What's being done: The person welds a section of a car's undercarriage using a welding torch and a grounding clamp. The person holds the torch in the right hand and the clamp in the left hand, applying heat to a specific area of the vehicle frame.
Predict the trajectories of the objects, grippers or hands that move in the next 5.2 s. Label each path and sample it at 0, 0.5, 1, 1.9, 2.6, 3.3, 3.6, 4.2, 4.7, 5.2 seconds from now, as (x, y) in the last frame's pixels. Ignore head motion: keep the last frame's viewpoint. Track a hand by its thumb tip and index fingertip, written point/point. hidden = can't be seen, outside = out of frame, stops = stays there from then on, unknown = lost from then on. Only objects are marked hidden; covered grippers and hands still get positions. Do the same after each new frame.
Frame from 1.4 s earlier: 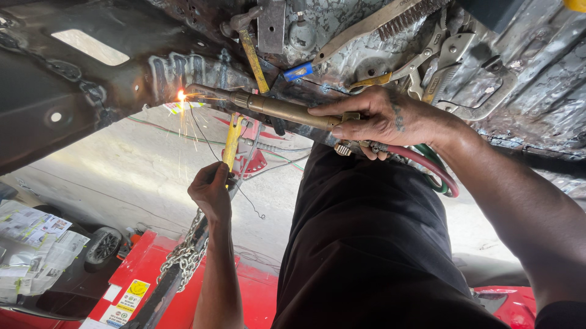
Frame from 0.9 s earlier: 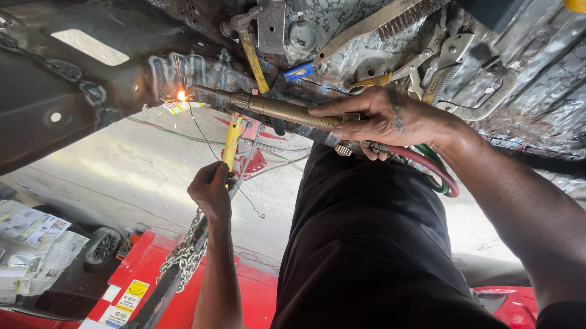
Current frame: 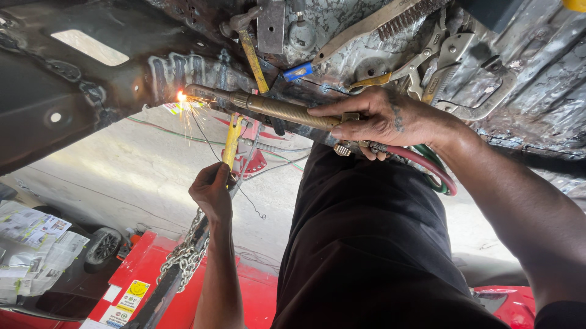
brass welding torch with hoses: (293, 112) (293, 112) (293, 113) (293, 114) (293, 114) (293, 114) (294, 114) (294, 114) (307, 124) (476, 142)
thin bent filler wire: (220, 161) (220, 161) (220, 161) (220, 161) (218, 160) (217, 159) (217, 160) (216, 158) (228, 166) (285, 155)
left hand: (224, 165)/(223, 164) (225, 165)/(224, 164) (225, 166)/(223, 164) (225, 166)/(225, 164) (222, 164)/(222, 163) (221, 164)/(221, 162) (221, 164)/(220, 163) (220, 163)/(219, 161) (233, 168)/(233, 167) (291, 160)/(287, 151)
right hand: (336, 134)/(312, 114) (336, 134)/(313, 115) (336, 134)/(311, 114) (335, 135)/(311, 115) (335, 135)/(311, 115) (336, 135)/(312, 115) (335, 135)/(311, 115) (336, 135)/(312, 115) (363, 159)/(338, 120) (463, 206)/(475, 167)

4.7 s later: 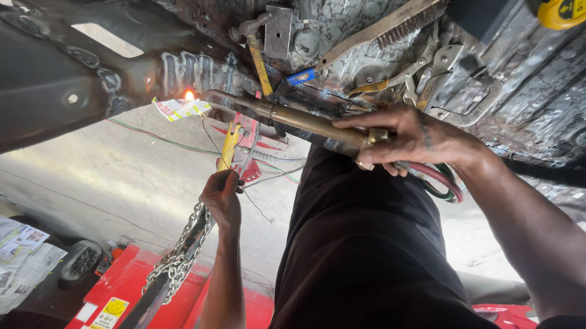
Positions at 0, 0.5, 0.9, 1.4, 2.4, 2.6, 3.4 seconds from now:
brass welding torch with hoses: (309, 122) (470, 139) (503, 152) (449, 146) outside outside (469, 214)
thin bent filler wire: (228, 167) (287, 154) (306, 191) (295, 185) (393, 126) (411, 118) (346, 125)
left hand: (233, 171)/(233, 169) (293, 160)/(289, 151) (318, 171)/(323, 155) (299, 169)/(300, 148) (422, 128)/(435, 118) (435, 123)/(453, 101) (267, 175)/(257, 161)
right hand: (362, 158)/(338, 121) (458, 203)/(469, 167) (475, 196)/(493, 174) (427, 179)/(463, 146) outside outside/(569, 142) (304, 141)/(297, 115)

